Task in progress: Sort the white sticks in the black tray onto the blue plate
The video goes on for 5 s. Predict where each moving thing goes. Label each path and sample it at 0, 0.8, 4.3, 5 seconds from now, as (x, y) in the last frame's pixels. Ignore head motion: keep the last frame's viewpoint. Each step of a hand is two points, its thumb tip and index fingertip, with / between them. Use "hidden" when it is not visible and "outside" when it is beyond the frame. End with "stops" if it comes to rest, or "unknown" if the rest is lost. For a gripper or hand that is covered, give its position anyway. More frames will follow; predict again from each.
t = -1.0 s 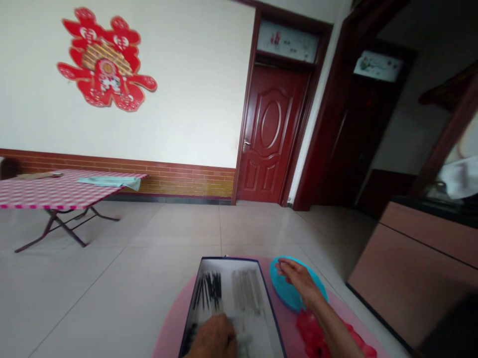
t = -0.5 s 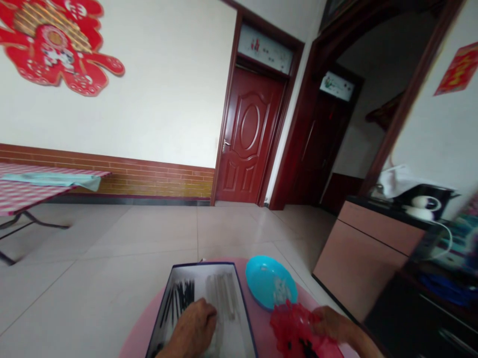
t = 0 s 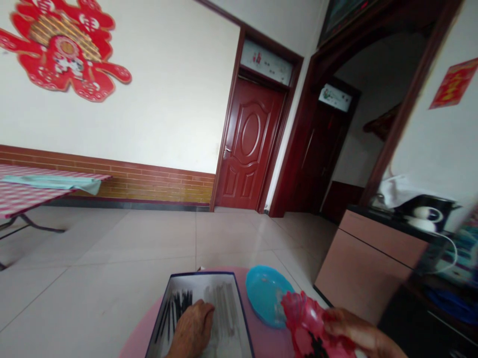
red scalloped plastic dish: (293, 323) (278, 281) (302, 309) (302, 309)
pile of small black pen parts: (292, 329) (277, 282) (263, 307) (263, 307)
left hand: (207, 311)/(212, 315) (207, 313)/(214, 314) (198, 283)/(203, 283) (179, 266)/(181, 264)

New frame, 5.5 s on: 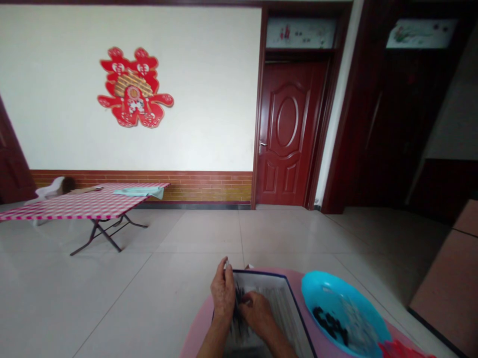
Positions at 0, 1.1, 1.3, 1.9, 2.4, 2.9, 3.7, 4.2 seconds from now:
translucent white pen barrel: (226, 264) (247, 274) (253, 280) (253, 276) (254, 281) (250, 277) (256, 281) (255, 284)
thin black pen refill: (241, 299) (263, 274) (264, 277) (263, 274) hidden hidden hidden hidden
small black pen tip: hidden hidden hidden hidden hidden (305, 274) (262, 278) (261, 282)
left hand: (228, 265)/(227, 259) (251, 280)/(257, 273) (256, 284)/(263, 275) (256, 283)/(260, 272) (254, 283)/(260, 277) (256, 281)/(260, 272) (257, 284)/(262, 277) (258, 287)/(263, 281)
right hand: (244, 305)/(240, 300) (281, 268)/(274, 281) (272, 271)/(267, 281) (272, 272)/(266, 269) (330, 311)/(319, 306) (303, 280)/(299, 277) (264, 279)/(263, 274) (262, 283)/(260, 278)

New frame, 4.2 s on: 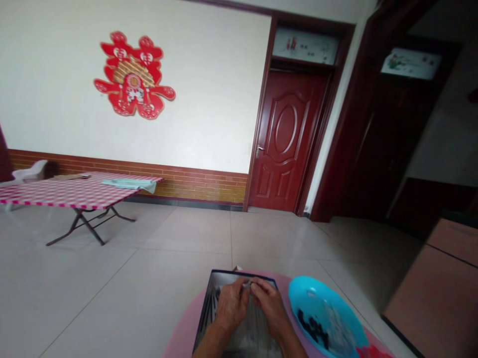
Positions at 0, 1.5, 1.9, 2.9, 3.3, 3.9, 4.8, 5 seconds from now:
translucent white pen barrel: (245, 284) (249, 290) (249, 290) (230, 266) (237, 272) (250, 280) (253, 287) (250, 288)
left hand: (247, 288)/(252, 282) (248, 292)/(252, 292) (248, 293)/(253, 292) (238, 271)/(233, 264) (243, 276)/(240, 271) (246, 291)/(252, 280) (252, 293)/(261, 279) (251, 291)/(258, 287)
right hand: (252, 284)/(250, 279) (257, 288)/(255, 297) (256, 286)/(252, 299) (242, 282)/(233, 306) (269, 283)/(265, 288) (313, 293)/(311, 296) (261, 278)/(259, 275) (260, 279)/(257, 274)

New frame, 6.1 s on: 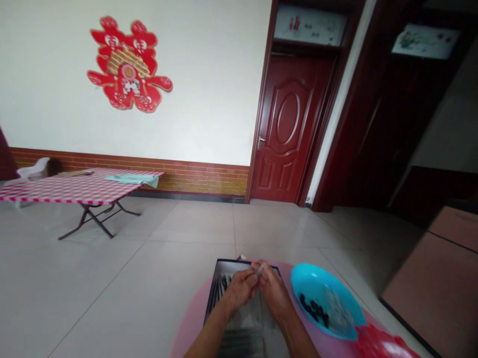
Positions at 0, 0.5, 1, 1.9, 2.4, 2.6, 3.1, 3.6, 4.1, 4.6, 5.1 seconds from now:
translucent white pen barrel: (255, 273) (252, 329) (251, 331) hidden hidden hidden hidden hidden hidden hidden hidden
translucent white pen barrel: hidden hidden hidden (250, 278) (246, 266) (239, 264) (250, 272) (223, 254) (229, 255) (241, 260) (250, 270)
thin black pen refill: hidden hidden hidden hidden hidden hidden hidden hidden (237, 275) (259, 263) (260, 269)
left hand: (258, 274)/(260, 286) (241, 336)/(249, 345) (243, 344)/(251, 346) (244, 281)/(247, 280) (249, 272)/(250, 276) (244, 265)/(245, 271) (245, 275)/(254, 266) (224, 258)/(224, 252) (229, 259)/(229, 250) (240, 267)/(244, 261) (250, 274)/(255, 269)
right hand: (265, 263)/(258, 261) (271, 261)/(264, 263) (267, 269)/(263, 267) (257, 286)/(253, 282) (248, 279)/(246, 277) (248, 279)/(246, 277) (256, 269)/(252, 268) (241, 307)/(234, 302) (247, 286)/(238, 282) (280, 260)/(272, 257) (273, 261)/(268, 259)

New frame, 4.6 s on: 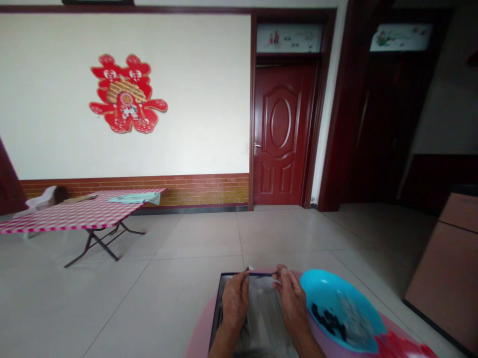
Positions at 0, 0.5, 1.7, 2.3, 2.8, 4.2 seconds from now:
translucent white pen barrel: (245, 273) (255, 283) (255, 283) (255, 285) (257, 281) (258, 286)
small black pen tip: hidden hidden hidden (318, 286) hidden (262, 285)
left hand: (245, 280)/(248, 274) (255, 287)/(260, 281) (256, 288)/(261, 280) (257, 289)/(258, 279) (256, 287)/(259, 277) (255, 288)/(259, 284)

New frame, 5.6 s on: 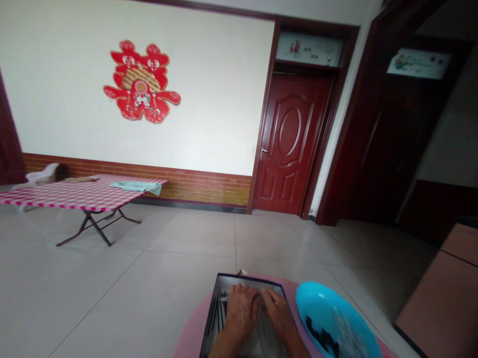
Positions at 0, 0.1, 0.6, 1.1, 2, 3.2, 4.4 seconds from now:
translucent white pen barrel: (258, 295) (258, 295) (258, 295) (258, 295) (237, 278) (254, 284) (256, 293)
left hand: (255, 297)/(259, 298) (255, 297)/(259, 298) (255, 298)/(259, 298) (254, 298)/(258, 297) (243, 276)/(239, 269) (257, 286)/(257, 276) (258, 298)/(265, 287)
right hand: (262, 288)/(260, 303) (263, 287)/(261, 305) (264, 287)/(260, 305) (263, 288)/(260, 303) (254, 287)/(247, 304) (336, 306)/(332, 307) (267, 283)/(264, 279)

